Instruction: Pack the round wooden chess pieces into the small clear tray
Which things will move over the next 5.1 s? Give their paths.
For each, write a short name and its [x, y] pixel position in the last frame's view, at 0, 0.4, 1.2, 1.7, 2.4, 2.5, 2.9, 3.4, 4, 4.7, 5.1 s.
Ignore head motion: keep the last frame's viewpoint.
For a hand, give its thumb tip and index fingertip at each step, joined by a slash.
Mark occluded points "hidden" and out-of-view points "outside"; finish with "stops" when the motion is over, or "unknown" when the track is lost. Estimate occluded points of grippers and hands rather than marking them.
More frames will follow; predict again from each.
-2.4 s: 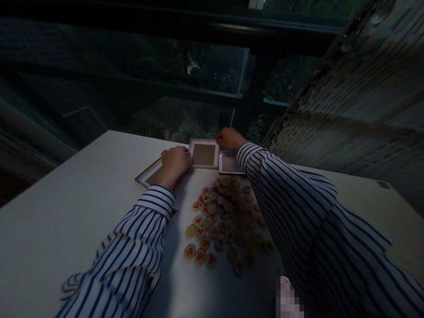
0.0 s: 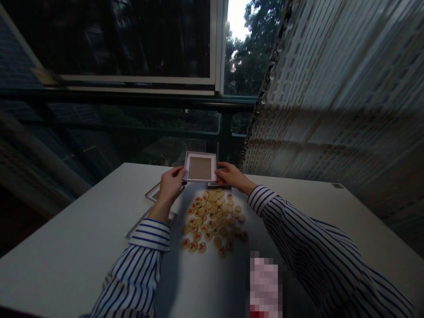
small clear tray with brown base: [200, 167] [210, 173] [229, 179] [242, 183] [258, 195] [260, 196] [267, 205] [274, 215] [270, 216] stops
left hand: [186, 170]/[186, 167] [196, 174]/[195, 171] [214, 183]/[213, 178] [227, 188]/[224, 181] [242, 201]/[239, 191] [244, 203]/[241, 193] [250, 214]/[246, 202] [258, 225]/[252, 211] [254, 226]/[250, 214] [256, 228]/[252, 213] [259, 234]/[256, 217]
right hand: [216, 171]/[214, 165] [226, 177]/[225, 170] [248, 186]/[244, 176] [263, 193]/[258, 180] [282, 206]/[276, 191] [285, 208]/[278, 193] [295, 219]/[287, 203] [303, 229]/[295, 214] [297, 231]/[290, 217] [297, 228]/[289, 215] [296, 232]/[288, 218]

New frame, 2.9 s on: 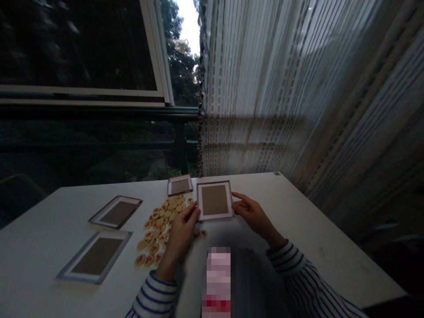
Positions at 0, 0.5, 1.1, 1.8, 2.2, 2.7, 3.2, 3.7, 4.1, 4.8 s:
small clear tray with brown base: [215, 200] [222, 207] [222, 210] [221, 208] [223, 210] [224, 213] [225, 216] stops
left hand: [200, 211]/[198, 202] [208, 219]/[205, 209] [207, 222]/[205, 212] [207, 223]/[205, 210] [211, 228]/[209, 213] [213, 230]/[210, 216] [214, 232]/[213, 219] [215, 234]/[215, 221] [216, 234]/[216, 225] [214, 234]/[217, 225]
right hand: [234, 206]/[231, 194] [243, 213]/[239, 202] [241, 216]/[237, 206] [241, 214]/[237, 205] [241, 217]/[237, 207] [242, 230]/[237, 208] [243, 231]/[238, 212] [243, 232]/[237, 213] [241, 230]/[233, 219] [242, 230]/[235, 222]

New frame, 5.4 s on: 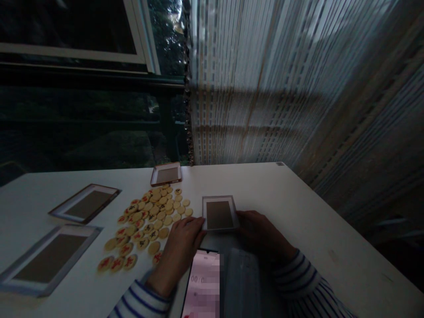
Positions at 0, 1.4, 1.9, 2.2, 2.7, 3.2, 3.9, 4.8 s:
left hand: [204, 231]/[208, 221] [204, 233]/[207, 223] [198, 227]/[198, 216] [194, 216]/[195, 206] [185, 219]/[187, 210] [186, 225]/[189, 214] [189, 234]/[192, 224] [189, 235]/[192, 226]
right hand: [237, 228]/[230, 216] [240, 227]/[235, 209] [242, 216]/[240, 202] [243, 215]/[240, 203] [237, 208]/[232, 202] [211, 197]/[206, 192] [207, 203]/[204, 200] [207, 210]/[202, 203]

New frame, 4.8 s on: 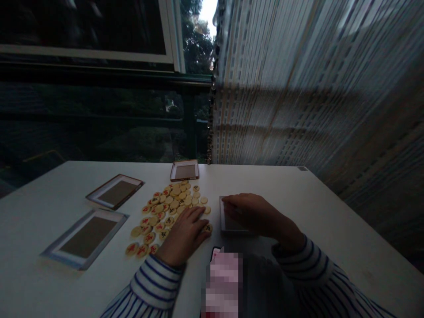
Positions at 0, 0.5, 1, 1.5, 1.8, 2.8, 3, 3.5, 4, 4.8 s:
round wooden chess piece: [209, 228] [209, 225] [208, 221] [210, 219] [212, 218] [224, 216] [227, 212] [233, 214] [236, 217] [236, 218]
left hand: [208, 232]/[210, 225] [208, 229]/[210, 222] [208, 226]/[211, 214] [210, 225]/[214, 212] [211, 225]/[215, 213] [221, 224]/[225, 210] [225, 220]/[228, 207] [230, 224]/[233, 214] [233, 228]/[235, 217] [232, 227]/[235, 219]
right hand: [229, 210]/[223, 202] [228, 212]/[221, 201] [228, 213]/[221, 203] [240, 210]/[234, 207] [244, 216]/[237, 211] [251, 215]/[245, 212] [253, 214]/[246, 211] [249, 215]/[244, 211] [242, 221]/[239, 220] [242, 223]/[236, 219]

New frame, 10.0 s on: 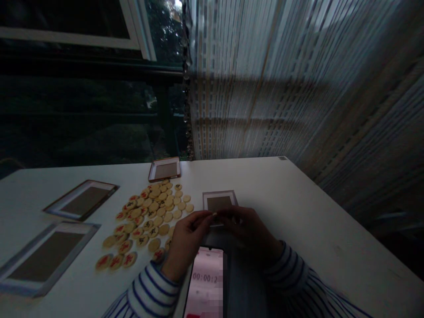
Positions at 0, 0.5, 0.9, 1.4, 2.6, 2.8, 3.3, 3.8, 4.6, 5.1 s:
round wooden chess piece: [215, 214] [215, 214] [215, 214] [216, 215] [238, 206] [238, 206] [238, 207] [239, 207] [234, 214] [235, 215]
left hand: [213, 218]/[214, 215] [213, 218]/[215, 214] [213, 218]/[214, 215] [211, 219]/[213, 216] [210, 229]/[214, 224] [209, 230]/[214, 226] stops
right hand: [222, 219]/[214, 215] [221, 223]/[214, 214] [219, 226]/[214, 216] [221, 225]/[216, 216] [240, 212]/[234, 205] [240, 213]/[235, 206] [240, 214]/[235, 208] [240, 214]/[235, 208] [236, 219]/[231, 215] [235, 220]/[234, 218]

